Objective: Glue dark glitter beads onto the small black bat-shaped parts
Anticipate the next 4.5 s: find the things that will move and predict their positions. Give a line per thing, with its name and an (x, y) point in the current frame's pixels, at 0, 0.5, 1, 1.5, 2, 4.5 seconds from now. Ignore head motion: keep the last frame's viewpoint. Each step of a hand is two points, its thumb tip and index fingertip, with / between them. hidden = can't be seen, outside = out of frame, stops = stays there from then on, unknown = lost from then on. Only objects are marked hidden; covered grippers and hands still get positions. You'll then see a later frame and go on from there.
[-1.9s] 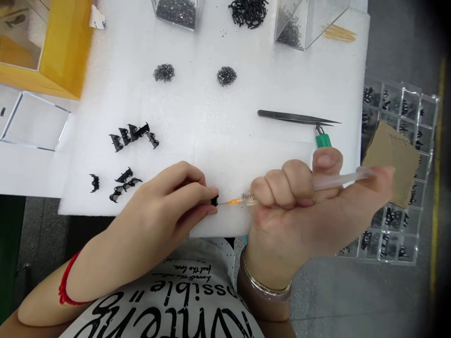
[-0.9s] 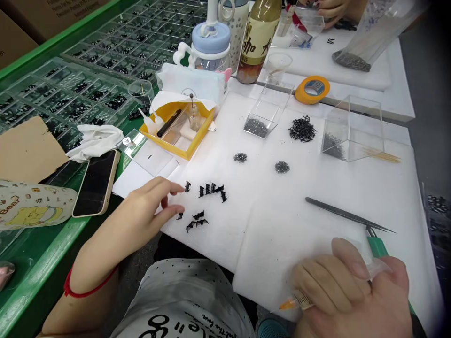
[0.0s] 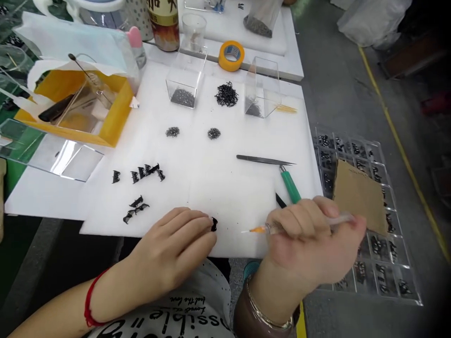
clear syringe with orange needle: (303, 224) (281, 221) (276, 219) (278, 221) (288, 227) (276, 218)
small black bat-shaped part: (214, 223) (215, 225) (214, 225) (214, 224) (214, 224) (128, 177)
small black bat-shaped part: (142, 207) (142, 207) (142, 207) (142, 207) (142, 207) (201, 213)
left hand: (204, 241)/(217, 237) (208, 227)/(216, 223) (208, 227)/(215, 222) (209, 226)/(216, 222) (209, 226)/(212, 223) (189, 220)/(196, 210)
right hand: (373, 211)/(337, 228) (344, 213)/(304, 209) (341, 209)/(299, 207) (348, 215)/(300, 212) (345, 223)/(304, 212) (328, 204)/(302, 209)

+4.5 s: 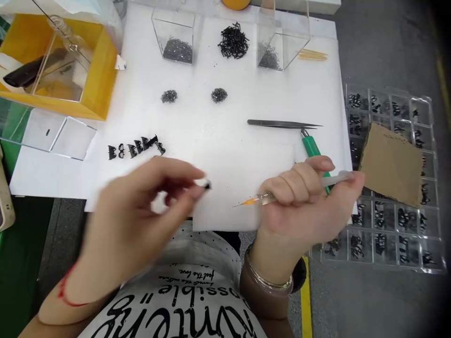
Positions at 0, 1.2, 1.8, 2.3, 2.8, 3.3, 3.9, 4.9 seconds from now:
clear syringe with orange needle: (296, 190) (303, 192) (305, 198) (306, 199) (303, 195) (301, 194) (307, 195) (323, 198)
small black bat-shaped part: (207, 185) (223, 194) (223, 193) (223, 195) (223, 194) (222, 194) (215, 191) hidden
small black bat-shaped part: (140, 176) (140, 176) (140, 176) (140, 176) (140, 176) (140, 176) (140, 176) (230, 195)
left hand: (194, 193)/(201, 180) (214, 197)/(224, 190) (216, 197)/(224, 191) (213, 196)/(223, 190) (214, 197)/(224, 190) (214, 197)/(223, 190) (197, 191)/(203, 186) (213, 193)/(233, 192)
right hand: (369, 168)/(334, 175) (369, 193)/(333, 174) (418, 200)/(341, 179) (387, 196)/(336, 177) (370, 191)/(325, 178) (365, 190)/(324, 178) (351, 172)/(327, 169) (408, 177)/(367, 184)

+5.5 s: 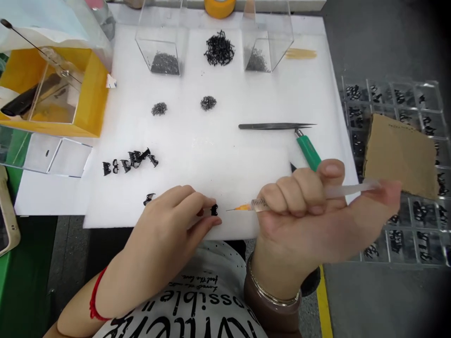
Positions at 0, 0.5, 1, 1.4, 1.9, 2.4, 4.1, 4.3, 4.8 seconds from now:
clear syringe with orange needle: (307, 196) (294, 195) (293, 194) (295, 198) (295, 200) (296, 203) (296, 198) (294, 196) (311, 203)
small black bat-shaped part: (214, 209) (215, 209) (214, 210) (215, 210) (214, 209) (215, 211) (149, 172) (131, 175) (131, 175)
small black bat-shaped part: (149, 198) (149, 198) (149, 198) (149, 198) (149, 198) (149, 198) (149, 198) (149, 198) (220, 202)
left hand: (211, 213)/(213, 210) (211, 216)/(206, 217) (212, 212)/(205, 217) (210, 215)/(204, 219) (211, 214)/(207, 218) (210, 215)/(208, 215) (148, 183)/(150, 171) (135, 188)/(127, 177) (212, 206)/(205, 214)
right hand: (426, 175)/(340, 180) (364, 187)/(318, 179) (366, 193)/(312, 183) (371, 188)/(315, 190) unknown

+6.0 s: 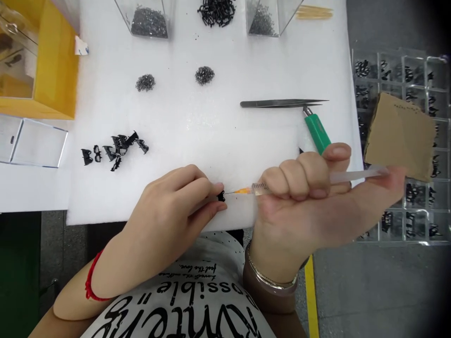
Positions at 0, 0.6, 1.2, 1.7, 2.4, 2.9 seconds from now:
clear syringe with orange needle: (310, 181) (309, 178) (312, 180) (329, 181) (310, 175) (309, 173)
right hand: (448, 153)/(350, 161) (419, 168)/(342, 159) (413, 180)/(345, 163) (399, 160)/(345, 149) (380, 152)/(333, 175) (380, 149)/(326, 169)

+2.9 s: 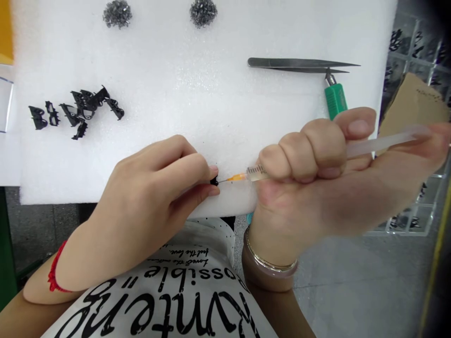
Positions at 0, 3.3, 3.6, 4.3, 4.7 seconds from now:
clear syringe with orange needle: (324, 155) (283, 4) stops
small black bat-shaped part: (214, 180) (175, 186) (179, 191) (177, 188) (176, 190)
left hand: (205, 181)/(207, 185) (177, 199)/(181, 176) (190, 206)/(187, 181) (182, 202)/(176, 186) (175, 198)/(174, 181)
right hand: (429, 124)/(353, 148) (429, 215)/(438, 165) unknown

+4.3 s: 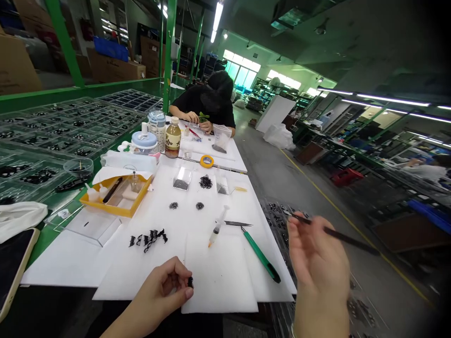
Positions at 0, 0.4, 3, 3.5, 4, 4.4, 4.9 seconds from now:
black tweezers: (331, 233) (250, 191) (223, 170) (249, 179) (204, 284) (228, 271) (226, 241)
small black bat-shaped part: (190, 281) (190, 282) hidden hidden (179, 259) (183, 254) (184, 255)
right hand: (318, 216)/(314, 221) (237, 188)/(238, 186) (216, 178)/(215, 177) (236, 183)/(234, 181) (208, 284)/(198, 280) (211, 271)/(215, 260) (206, 251)/(212, 247)

